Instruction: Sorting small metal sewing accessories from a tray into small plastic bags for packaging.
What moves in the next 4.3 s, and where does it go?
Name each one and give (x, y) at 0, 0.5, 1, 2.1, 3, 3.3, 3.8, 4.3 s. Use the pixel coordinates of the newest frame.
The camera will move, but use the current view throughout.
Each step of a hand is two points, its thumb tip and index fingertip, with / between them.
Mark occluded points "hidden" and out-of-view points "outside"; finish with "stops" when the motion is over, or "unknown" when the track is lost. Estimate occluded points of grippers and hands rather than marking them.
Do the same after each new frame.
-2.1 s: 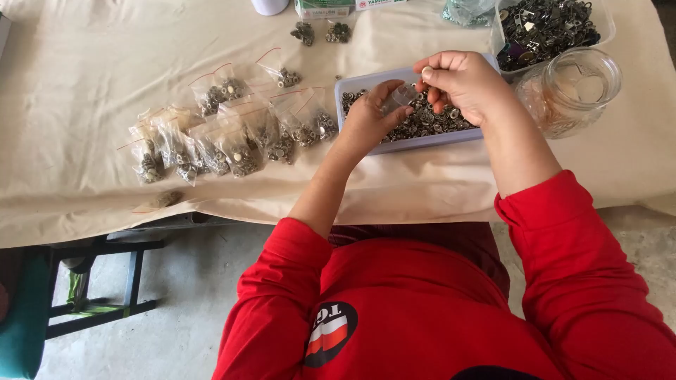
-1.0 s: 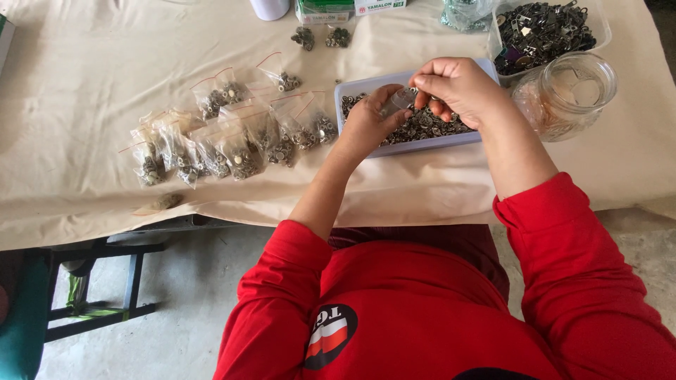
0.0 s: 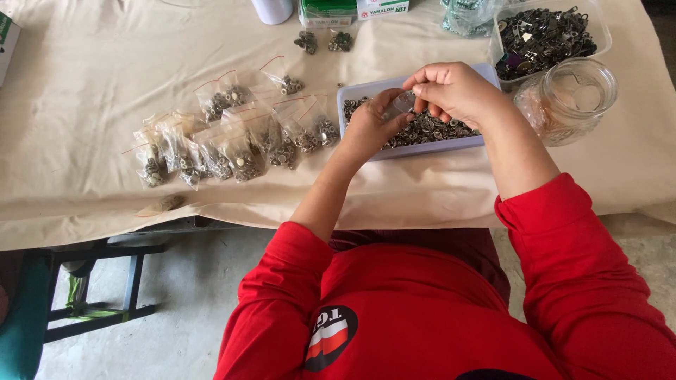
right hand: (416, 89)/(404, 93) (424, 84)/(413, 83) (410, 90)/(405, 93) (418, 77)/(415, 81) (425, 90)/(413, 79) (417, 91)/(403, 89) (414, 89)/(397, 88) (410, 90)/(395, 82)

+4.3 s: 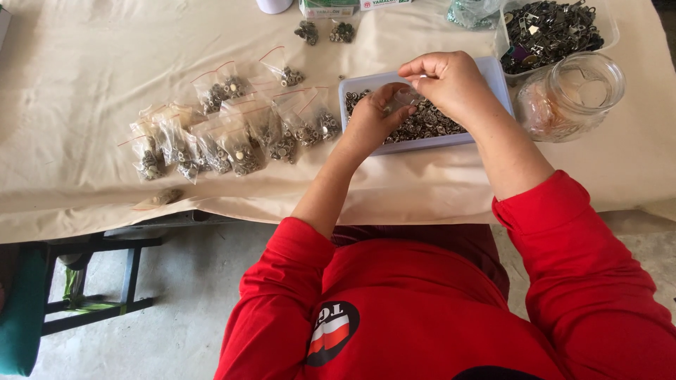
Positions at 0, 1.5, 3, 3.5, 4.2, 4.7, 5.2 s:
right hand: (415, 82)/(400, 75) (424, 112)/(418, 106) (418, 85)/(414, 84) (417, 91)/(413, 84) (424, 82)/(419, 79) (431, 87)/(417, 83) (425, 87)/(417, 82)

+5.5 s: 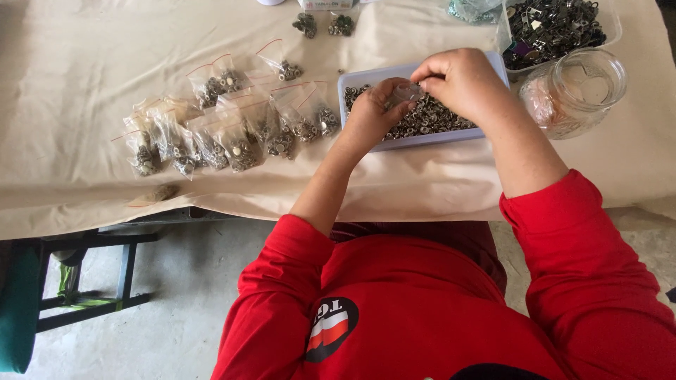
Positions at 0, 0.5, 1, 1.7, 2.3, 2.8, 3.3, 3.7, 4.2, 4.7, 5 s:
right hand: (424, 83)/(413, 80) (424, 115)/(424, 110) (428, 81)/(424, 75) (424, 119)/(425, 112) (438, 82)/(438, 76) (417, 90)/(416, 84) (420, 93)/(419, 85) (416, 84)/(421, 81) (421, 79)/(417, 76) (420, 91)/(407, 83) (420, 78)/(415, 75)

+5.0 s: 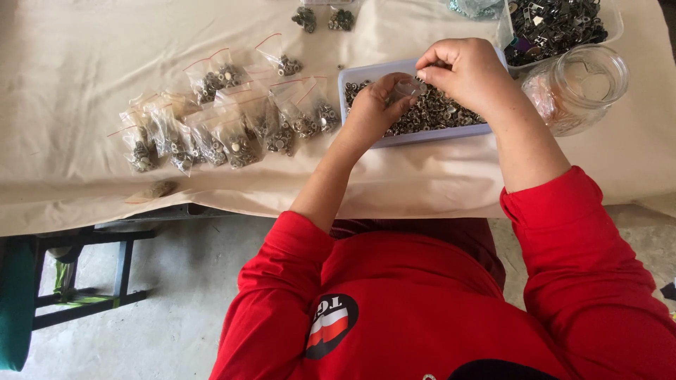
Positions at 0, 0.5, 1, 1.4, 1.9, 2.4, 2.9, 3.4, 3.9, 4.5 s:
left hand: (415, 99)/(413, 82) (414, 99)/(412, 81) (414, 100)/(412, 82) (406, 87)/(400, 69) (412, 94)/(409, 77) stops
right hand: (423, 74)/(417, 71) (419, 74)/(415, 72) (421, 73)/(417, 71) (420, 121)/(412, 108) (442, 72)/(440, 72) (421, 73)/(418, 70) (420, 69)/(419, 69) stops

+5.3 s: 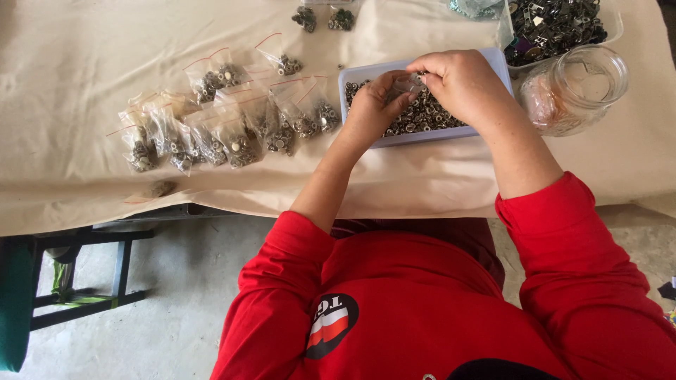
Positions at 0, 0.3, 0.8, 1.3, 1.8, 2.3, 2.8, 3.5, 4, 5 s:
right hand: (430, 78)/(410, 70) (423, 81)/(413, 70) (414, 88)/(414, 72) (428, 66)/(423, 65) (422, 109)/(416, 100) (440, 85)/(441, 78) (427, 75)/(426, 69) (418, 74)/(418, 72) (423, 68)/(417, 63) (426, 71)/(413, 67)

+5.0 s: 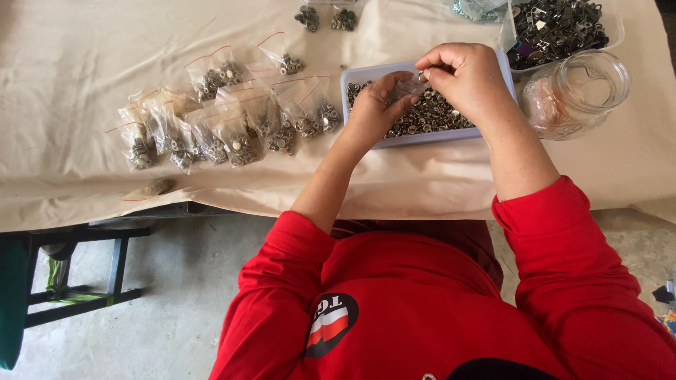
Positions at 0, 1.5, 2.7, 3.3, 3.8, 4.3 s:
small clear zip bag: (407, 88) (405, 89) (425, 101) (271, 54) (233, 48) (255, 59)
left hand: (417, 99)/(413, 78) (417, 99)/(414, 77) (433, 126)/(434, 107) (282, 55)/(287, 49) (230, 42)/(233, 36) (239, 59)/(242, 63)
right hand: (431, 72)/(418, 67) (432, 96)/(418, 82) (434, 97)/(446, 107) (502, 143)/(501, 132) (519, 181)/(517, 173) (507, 189)/(501, 180)

